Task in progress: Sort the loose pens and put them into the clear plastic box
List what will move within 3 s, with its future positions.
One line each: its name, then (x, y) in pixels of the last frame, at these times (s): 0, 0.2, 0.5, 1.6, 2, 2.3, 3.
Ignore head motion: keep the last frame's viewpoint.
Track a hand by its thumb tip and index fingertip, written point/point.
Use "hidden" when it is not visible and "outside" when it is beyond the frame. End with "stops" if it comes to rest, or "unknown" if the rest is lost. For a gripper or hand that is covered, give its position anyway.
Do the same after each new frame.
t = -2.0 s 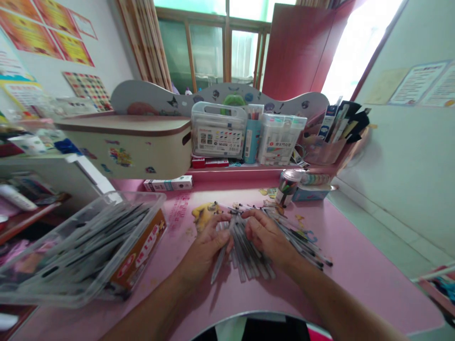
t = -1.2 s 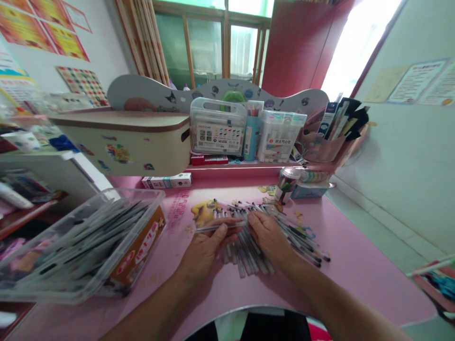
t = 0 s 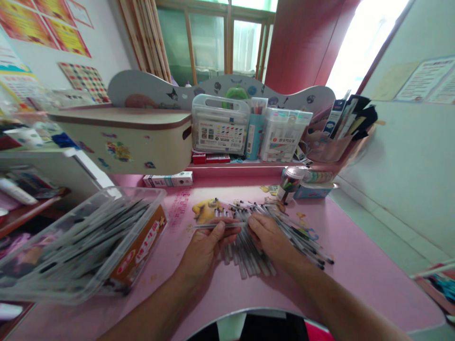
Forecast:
translucent gray gel pen: (220, 225) (219, 224) (216, 222) (200, 214) (214, 222) (216, 221) (219, 231)
left hand: (228, 220)/(231, 221) (227, 220)/(230, 220) (222, 215)/(225, 217) (206, 207)/(216, 211) (220, 215)/(228, 221) (219, 213)/(226, 219) (215, 218)/(220, 221)
right hand: (245, 218)/(250, 232) (247, 217)/(247, 225) (245, 221)/(248, 227) (244, 223)/(248, 227) (238, 229)/(242, 231) (243, 225)/(248, 231) (241, 238)/(232, 234)

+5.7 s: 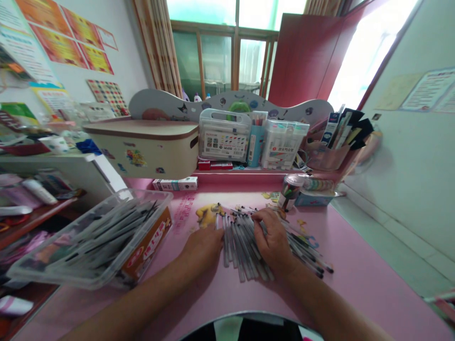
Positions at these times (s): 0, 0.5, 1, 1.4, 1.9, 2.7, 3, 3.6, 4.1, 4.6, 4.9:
translucent gray gel pen: (218, 224) (222, 210) (225, 219) (230, 226) (224, 221) (226, 239) (223, 224) (223, 220) stops
left hand: (225, 240)/(226, 242) (229, 226)/(229, 208) (240, 219)/(239, 232) (239, 225)/(239, 232) (236, 218)/(235, 229) (238, 224)/(248, 226) (237, 220)/(240, 219) (231, 214)/(235, 219) (232, 214)/(235, 219) (232, 215)/(234, 220) (224, 210)/(228, 215)
right hand: (257, 222)/(250, 221) (254, 224)/(247, 223) (244, 230)/(235, 226) (241, 237)/(234, 243) (239, 236)/(231, 224) (252, 214)/(257, 232) (251, 215)/(255, 230) (245, 224)/(249, 230) (249, 218)/(247, 231) (246, 220)/(249, 234) (250, 229)/(252, 222)

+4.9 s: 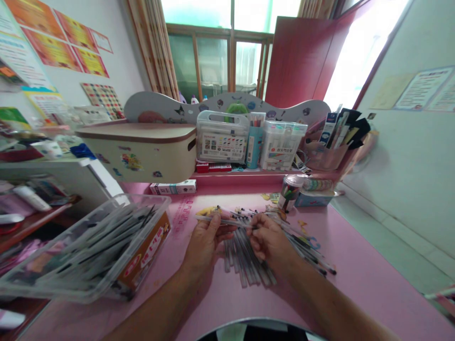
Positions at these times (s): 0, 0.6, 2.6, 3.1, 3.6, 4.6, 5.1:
translucent gray gel pen: (222, 222) (206, 220) hidden hidden hidden hidden hidden
left hand: (224, 213)/(228, 219) (206, 212)/(209, 209) unknown
right hand: (251, 232)/(253, 225) (262, 214)/(256, 221) (254, 230)/(248, 232) (255, 230)/(248, 231) (256, 228)/(249, 229) (259, 227)/(252, 224) (249, 228)/(241, 218)

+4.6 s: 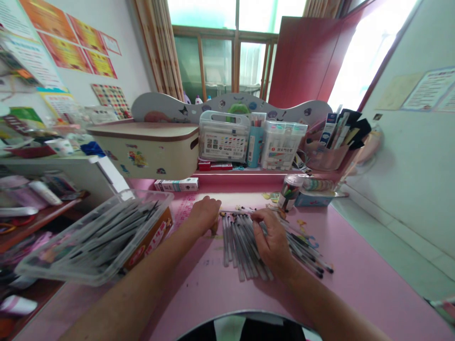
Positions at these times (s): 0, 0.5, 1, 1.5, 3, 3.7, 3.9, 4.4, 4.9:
translucent gray gel pen: hidden (239, 220) (234, 221) (232, 223) (225, 219) stops
left hand: (211, 229)/(218, 213) (232, 221)/(238, 224) (243, 224)/(245, 225) (236, 223)/(239, 226) (233, 215)/(237, 218) (231, 214)/(235, 218) (230, 214)/(235, 218) (232, 215)/(236, 219) (225, 209)/(227, 215)
right hand: (257, 224)/(250, 220) (248, 225)/(240, 215) (242, 229)/(227, 224) (239, 233)/(224, 220) (247, 221)/(250, 232) (248, 220)/(250, 234) (246, 224)/(246, 225) (248, 218)/(246, 234) (243, 226)/(248, 226)

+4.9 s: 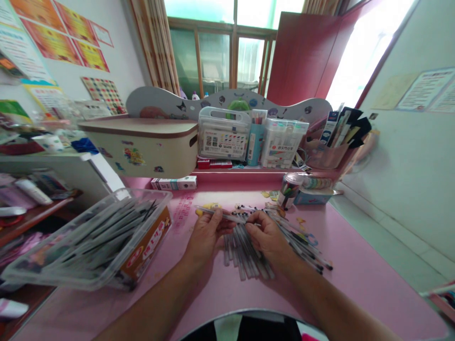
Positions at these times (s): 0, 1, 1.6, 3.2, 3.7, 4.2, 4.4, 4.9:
translucent gray gel pen: (224, 216) (211, 215) (228, 237) hidden hidden hidden hidden hidden
left hand: (226, 208)/(228, 214) (216, 210)/(217, 204) (227, 217)/(231, 221) unknown
right hand: (244, 225)/(249, 225) (246, 236)/(251, 242) (253, 231)/(252, 220) (260, 227)/(251, 216) (261, 233)/(248, 219) (259, 230)/(247, 222) stops

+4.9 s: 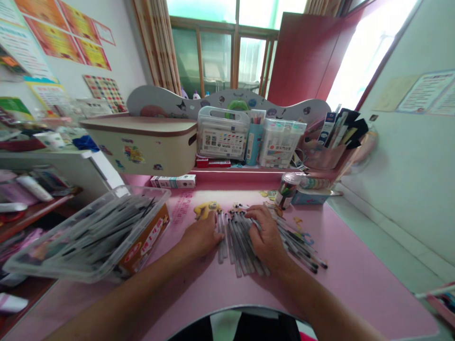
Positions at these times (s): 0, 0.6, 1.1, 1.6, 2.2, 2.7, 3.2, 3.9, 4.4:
translucent gray gel pen: (220, 238) (207, 232) (229, 216) (229, 220) (225, 217) (228, 252) (228, 223) (221, 219) (221, 218)
left hand: (221, 235)/(217, 225) (212, 229)/(213, 209) (237, 214)/(237, 221) (234, 219)/(235, 224) (229, 213)/(230, 218) (242, 241)/(247, 241) (240, 231)/(243, 214) (228, 211)/(235, 217) (227, 211)/(234, 217)
right hand: (254, 226)/(243, 219) (252, 224)/(242, 218) (241, 229)/(232, 226) (236, 230)/(225, 232) (237, 230)/(228, 218) (246, 216)/(250, 239) (254, 208)/(259, 227) (245, 218)/(250, 230) (246, 221)/(248, 225)

